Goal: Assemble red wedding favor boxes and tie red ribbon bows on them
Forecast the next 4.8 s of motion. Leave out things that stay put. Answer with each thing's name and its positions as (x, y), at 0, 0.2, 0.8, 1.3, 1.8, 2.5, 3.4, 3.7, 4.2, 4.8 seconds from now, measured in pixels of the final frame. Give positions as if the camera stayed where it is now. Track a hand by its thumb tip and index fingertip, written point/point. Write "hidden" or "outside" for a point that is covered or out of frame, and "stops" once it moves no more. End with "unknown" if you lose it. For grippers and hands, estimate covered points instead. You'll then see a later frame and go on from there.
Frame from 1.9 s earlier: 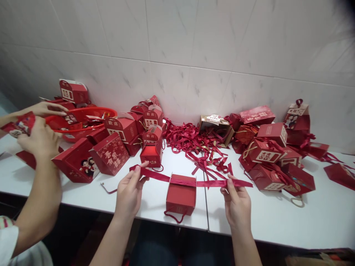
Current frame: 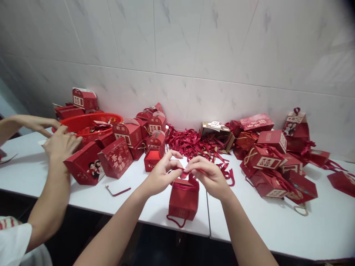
red favor box with red cord handle: (184, 199) (184, 199) (181, 198) (181, 197) (182, 198) (183, 229) (186, 216) stops
red satin ribbon: (185, 177) (183, 174) (180, 189) (181, 191) (182, 191) (185, 207) (188, 204) stops
left hand: (184, 170)/(182, 160) (180, 167)/(180, 158) (142, 192)/(143, 190) (164, 188)/(161, 186) (173, 190)/(168, 188) (184, 204)/(185, 211) (179, 210)/(191, 203) (183, 210)/(190, 212) (185, 211)/(191, 215) (178, 203)/(180, 208)
right hand: (192, 170)/(182, 172) (196, 171)/(182, 173) (223, 195)/(220, 197) (212, 186)/(208, 181) (195, 191)/(198, 189) (188, 202)/(190, 209) (188, 208)/(190, 212) (193, 214)/(192, 211) (194, 217)/(190, 218) (202, 206)/(202, 206)

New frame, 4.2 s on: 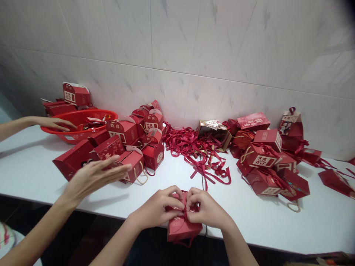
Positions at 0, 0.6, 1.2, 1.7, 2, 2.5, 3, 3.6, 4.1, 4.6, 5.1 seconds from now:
red favor box with red cord handle: (184, 219) (183, 217) (183, 212) (179, 216) (222, 175) hidden hidden hidden hidden hidden hidden
red satin ribbon: (185, 207) (184, 204) (183, 203) (181, 209) (220, 168) hidden hidden hidden hidden hidden hidden
red favor box with gold rope handle: (130, 165) (130, 165) (130, 165) (130, 165) (130, 165) (130, 165) (131, 162) (175, 197) (182, 192) (180, 188) (181, 192)
red satin ribbon: hidden hidden hidden hidden hidden hidden hidden hidden hidden (213, 171) (240, 207)
left hand: (181, 212)/(188, 215) (174, 203)/(176, 208) (172, 198)/(167, 201) (171, 201)/(168, 205) (161, 197)/(161, 178) (140, 178)/(126, 165) (132, 166)/(113, 154) (162, 199)/(163, 178) (175, 207)/(184, 198) (175, 202)/(178, 196) (173, 195)/(181, 191)
right hand: (190, 217)/(186, 218) (198, 206)/(198, 206) (204, 206)/(205, 198) (194, 241)/(191, 195) (231, 188)/(243, 161) (213, 191)/(214, 178) (203, 205)/(200, 199) (192, 203)/(195, 183) (213, 191)/(206, 180) (217, 178)/(212, 176) (292, 200)/(286, 186)

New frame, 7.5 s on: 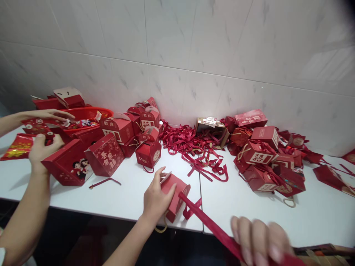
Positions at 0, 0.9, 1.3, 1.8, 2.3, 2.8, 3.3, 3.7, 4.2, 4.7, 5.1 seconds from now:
red favor box with gold rope handle: (174, 197) (174, 211) (174, 211) (177, 207) (177, 207) (178, 207) (177, 206) (179, 206) (179, 206) (178, 207) (179, 212)
red satin ribbon: hidden (181, 208) (181, 212) (173, 195) (177, 194) (179, 195) (179, 193) (181, 196) (181, 199) (181, 193) (183, 196)
left hand: (173, 184)/(165, 168) (167, 191)/(163, 179) (166, 189)/(169, 192) (129, 194)/(128, 201) (156, 187)/(161, 187) (158, 185)/(161, 188) (160, 190)/(156, 190) (158, 195)/(159, 197) (153, 191)/(152, 199) (140, 170)/(141, 169) (163, 151)/(165, 146)

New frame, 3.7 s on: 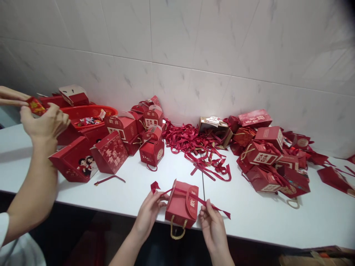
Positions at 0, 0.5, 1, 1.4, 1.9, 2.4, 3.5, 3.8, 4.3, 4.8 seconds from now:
red favor box with gold rope handle: (183, 204) (182, 204) (183, 204) (186, 209) (187, 211) (186, 210) (184, 202) (183, 202) (183, 200) (184, 206)
red satin ribbon: (185, 194) (185, 197) (186, 190) (189, 194) (198, 164) (194, 176) (184, 193) (183, 193) (183, 194) (184, 198)
left hand: (163, 192)/(164, 194) (158, 189)/(156, 196) (146, 168)/(147, 166) (169, 149)/(171, 144) (203, 162)/(191, 128) (193, 166)/(197, 146) (156, 187)/(153, 184) (178, 190)/(173, 185) (177, 193)/(171, 187) (164, 207)/(163, 218)
right hand: (207, 200)/(206, 204) (214, 203)/(213, 202) (242, 182)/(237, 179) (237, 153)/(228, 151) (204, 156)/(198, 153) (205, 173)/(191, 171) (231, 195)/(231, 184) (195, 197)/(194, 179) (190, 201)/(191, 184) (202, 197)/(202, 205)

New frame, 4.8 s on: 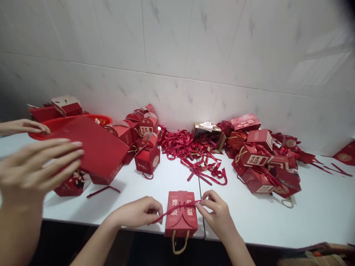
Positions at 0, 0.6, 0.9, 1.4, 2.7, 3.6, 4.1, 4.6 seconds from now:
red favor box with gold rope handle: (181, 214) (185, 210) (181, 215) (181, 221) (177, 218) (324, 167) stops
plain red tapered favor box: hidden (116, 162) (116, 162) (116, 162) (116, 162) (116, 162) (121, 158) (144, 190)
left hand: (161, 216)/(160, 227) (176, 197)/(179, 208) (179, 200)/(185, 205) (177, 211)/(189, 213) (165, 201)/(168, 205) (149, 167)/(137, 157) (128, 165)/(98, 161) (141, 195)/(135, 188)
right hand: (199, 203)/(199, 211) (199, 200)/(193, 201) (192, 201)/(187, 207) (187, 216)/(186, 215) (187, 247)/(193, 195) (206, 204)/(205, 190) (207, 205)/(204, 199) (201, 205)/(203, 192)

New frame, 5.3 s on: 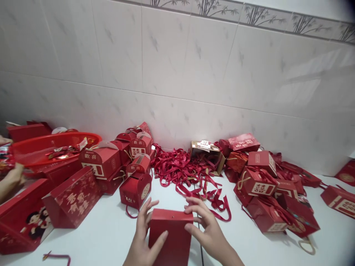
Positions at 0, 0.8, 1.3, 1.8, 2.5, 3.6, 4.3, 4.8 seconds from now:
plain red tapered favor box: (171, 236) hidden hidden hidden (181, 253) outside outside (158, 254)
white and red printed card: (204, 145) (203, 142) (198, 142) (226, 133) (180, 221) (182, 245) (159, 251) (154, 247)
right hand: (187, 228)/(185, 216) (204, 144)/(208, 142) (204, 141)/(206, 140) (231, 136)/(232, 136) (187, 209)/(186, 217) (190, 213)/(189, 211) (236, 181)/(233, 180) (189, 177)/(189, 175)

